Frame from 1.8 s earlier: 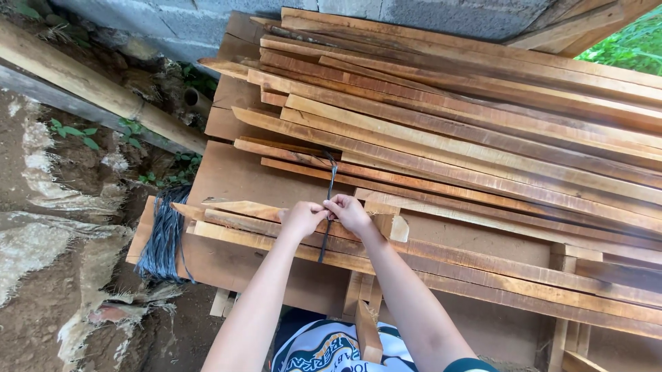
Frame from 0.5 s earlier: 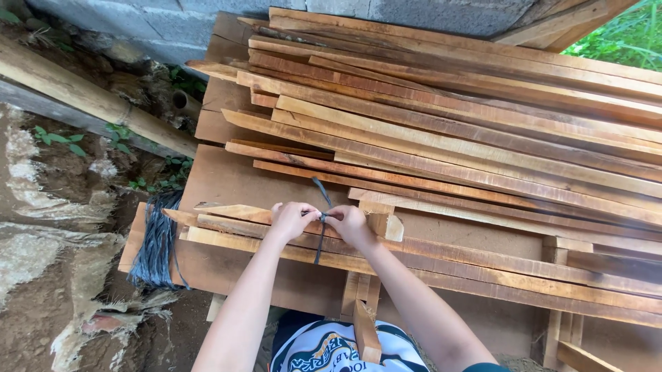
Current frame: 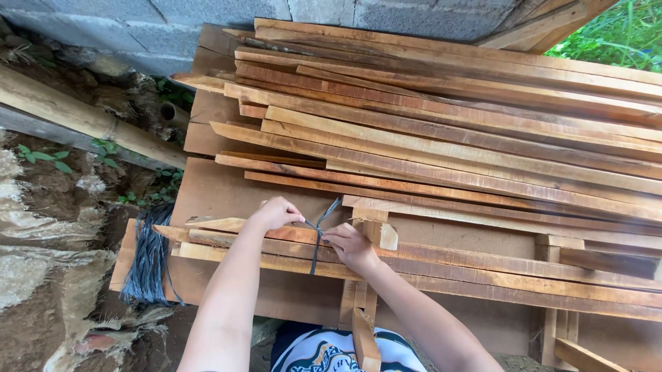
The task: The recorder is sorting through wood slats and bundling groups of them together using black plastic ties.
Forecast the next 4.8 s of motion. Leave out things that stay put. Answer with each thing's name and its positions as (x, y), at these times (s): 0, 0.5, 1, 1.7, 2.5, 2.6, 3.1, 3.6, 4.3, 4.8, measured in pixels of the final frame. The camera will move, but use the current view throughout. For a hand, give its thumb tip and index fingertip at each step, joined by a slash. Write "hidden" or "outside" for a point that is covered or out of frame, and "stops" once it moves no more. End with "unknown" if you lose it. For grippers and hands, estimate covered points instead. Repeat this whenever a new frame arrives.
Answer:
black plastic tie: (319, 231) (313, 218) (316, 220) (316, 223) (314, 223) (313, 227) (310, 233) stops
left hand: (300, 220)/(301, 219) (307, 211)/(307, 208) (316, 222)/(311, 223) (314, 223)/(314, 226) (309, 222)/(309, 219) (296, 252)/(303, 260) (284, 232)/(293, 251) (286, 241)/(297, 262) (255, 278)/(258, 277) (157, 284)/(157, 281)
right hand: (330, 239)/(326, 240) (316, 227)/(318, 210) (314, 199)/(309, 213) (309, 192)/(303, 205) (308, 196)/(311, 200) (301, 214)/(319, 234) (282, 219)/(314, 234) (302, 219)/(311, 196) (277, 246)/(283, 227) (165, 294)/(170, 288)

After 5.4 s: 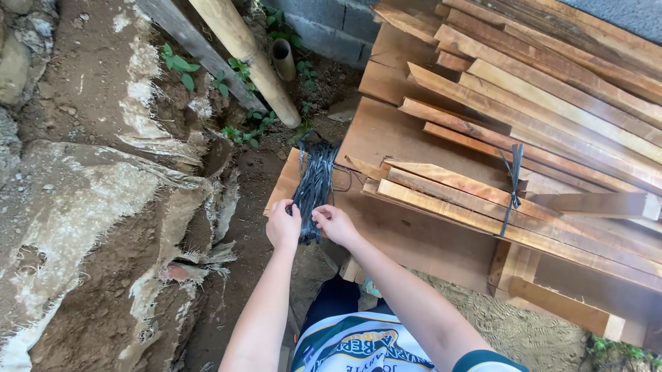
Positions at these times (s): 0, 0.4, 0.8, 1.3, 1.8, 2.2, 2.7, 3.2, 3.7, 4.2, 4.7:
black plastic tie: hidden (320, 189) (391, 186) (541, 224) (658, 278) outside outside outside outside stops
left hand: (296, 207)/(294, 205) (315, 214)/(314, 214) (332, 212)/(332, 213) (435, 233)/(437, 233) (602, 265)/(594, 258) (657, 283)/(640, 269) (654, 313)/outside (655, 315)/outside outside outside/(653, 281) outside/(649, 282)
right hand: (315, 214)/(313, 213) (320, 189)/(318, 185) (389, 190)/(387, 183) (531, 238)/(527, 226) (653, 281)/(646, 285) outside outside/(638, 309) outside/(657, 300) outside stops

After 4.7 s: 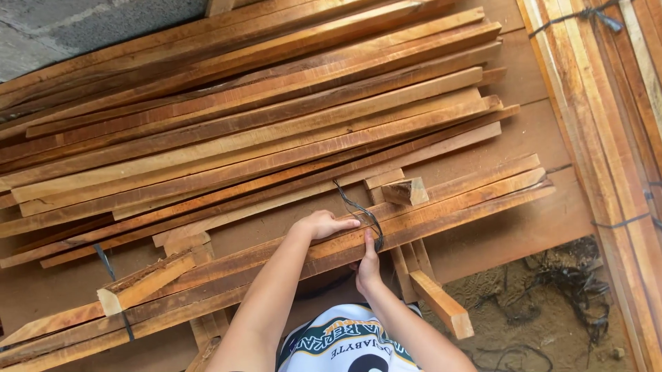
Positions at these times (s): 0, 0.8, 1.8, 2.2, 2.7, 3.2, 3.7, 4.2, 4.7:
black plastic tie: (379, 232) (378, 234) (297, 340) (338, 296) (342, 288) (349, 274) (333, 202) (319, 216) (345, 241)
left hand: (360, 226)/(339, 230) (341, 268)/(343, 216) (281, 251)/(273, 236) (287, 255)/(270, 231) (319, 215)/(310, 222) (350, 210)/(337, 215) (331, 179)/(328, 170) (309, 165)/(323, 184) (330, 187)/(342, 207)
right hand: (369, 227)/(357, 238) (365, 229)/(353, 246) (314, 346)/(314, 340) (344, 264)/(343, 257) (353, 247)/(348, 242) (353, 243)/(347, 243) (350, 259)/(342, 263) (345, 285)/(343, 296) (351, 275)/(353, 286)

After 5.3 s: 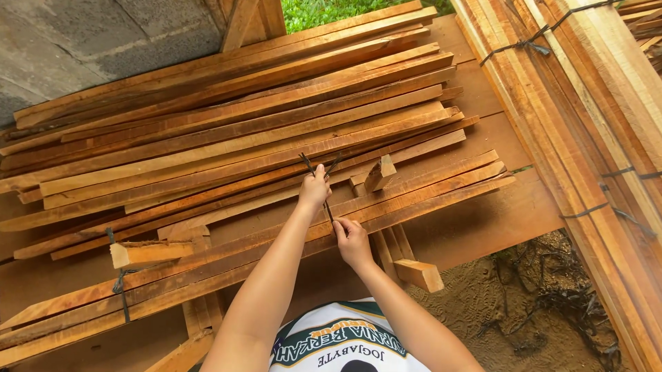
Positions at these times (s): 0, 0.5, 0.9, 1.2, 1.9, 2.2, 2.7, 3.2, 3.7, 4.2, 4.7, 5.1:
black plastic tie: (329, 210) (331, 205) (341, 194) (332, 194) (332, 197) (331, 191) (323, 199) (331, 199) (335, 205) (333, 205) stops
left hand: (321, 165)/(328, 186) (323, 159)/(331, 177) (317, 175)/(326, 189) (329, 178)/(332, 196) (321, 183)/(323, 193) (333, 184)/(329, 192) (297, 156)/(292, 167) (326, 195)/(330, 205) (331, 207)/(331, 205) stops
right hand: (335, 224)/(331, 222) (339, 223)/(329, 226) (339, 174)/(330, 181) (329, 165)/(323, 168) (340, 203)/(337, 203) (334, 211)/(333, 213) (327, 204)/(328, 216) (328, 199)/(326, 212) (335, 195)/(331, 198) (332, 195)/(331, 201) stops

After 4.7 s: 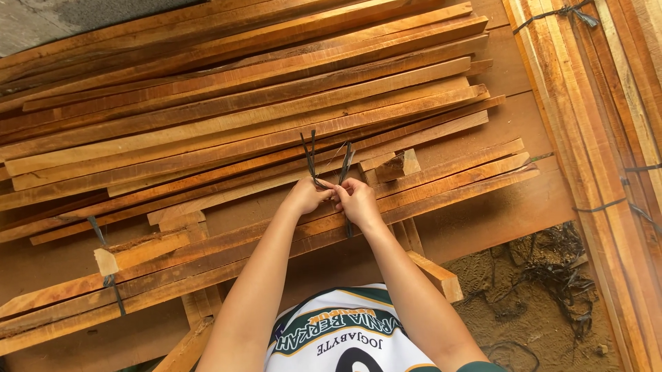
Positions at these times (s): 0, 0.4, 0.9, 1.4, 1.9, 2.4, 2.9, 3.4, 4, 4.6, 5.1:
black plastic tie: (337, 189) (336, 188) (337, 188) (337, 192) (342, 185) (337, 184) (338, 189) (339, 190) (335, 183) (337, 195) (335, 205)
left hand: (332, 194)/(335, 190) (333, 195)/(335, 190) (334, 197)/(337, 190) (333, 197)/(336, 192) (336, 191)/(340, 186) (336, 186)/(337, 184) (340, 191)/(339, 189) (338, 186)/(336, 183) (332, 178)/(333, 180) (329, 177)/(326, 185) (343, 191)/(337, 197)
right hand: (338, 188)/(337, 193) (338, 188)/(339, 193) (339, 188)/(340, 195) (336, 195)/(335, 202) (342, 183)/(340, 188) (335, 189)/(347, 183) (348, 196)/(342, 196) (346, 198)/(339, 195) (337, 182)/(333, 179) (344, 210)/(344, 218) (339, 217)/(340, 223)

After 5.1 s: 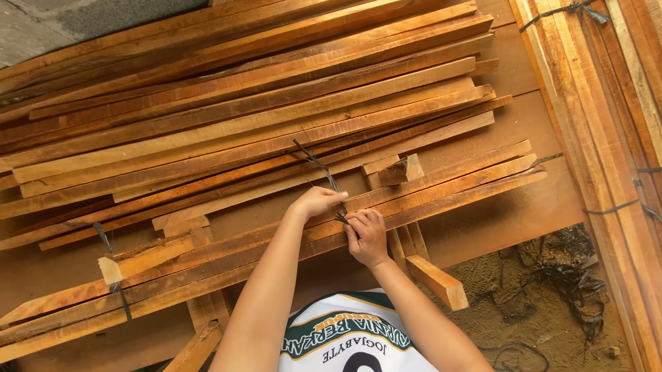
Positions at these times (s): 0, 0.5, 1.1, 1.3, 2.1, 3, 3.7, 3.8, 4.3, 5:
black plastic tie: (340, 210) (343, 207) (344, 191) (344, 204) (337, 182) (344, 191) (346, 189) (345, 190) (345, 194) (343, 209)
left hand: (348, 196)/(342, 202) (340, 184)/(345, 196) (338, 185)/(343, 191) (338, 184)/(342, 191) (330, 173)/(337, 178) (331, 197)/(336, 195) (341, 194)/(344, 193) (342, 195)/(345, 193) (341, 194)/(343, 192) (328, 199)/(330, 200)
right hand: (344, 223)/(345, 229) (345, 223)/(345, 226) (350, 191)/(346, 206) (347, 213)/(345, 223) (342, 183)/(348, 175) (344, 186)/(344, 188) (348, 194)/(341, 189) (348, 193)/(345, 191) (350, 202)/(349, 198) (355, 216)/(347, 216)

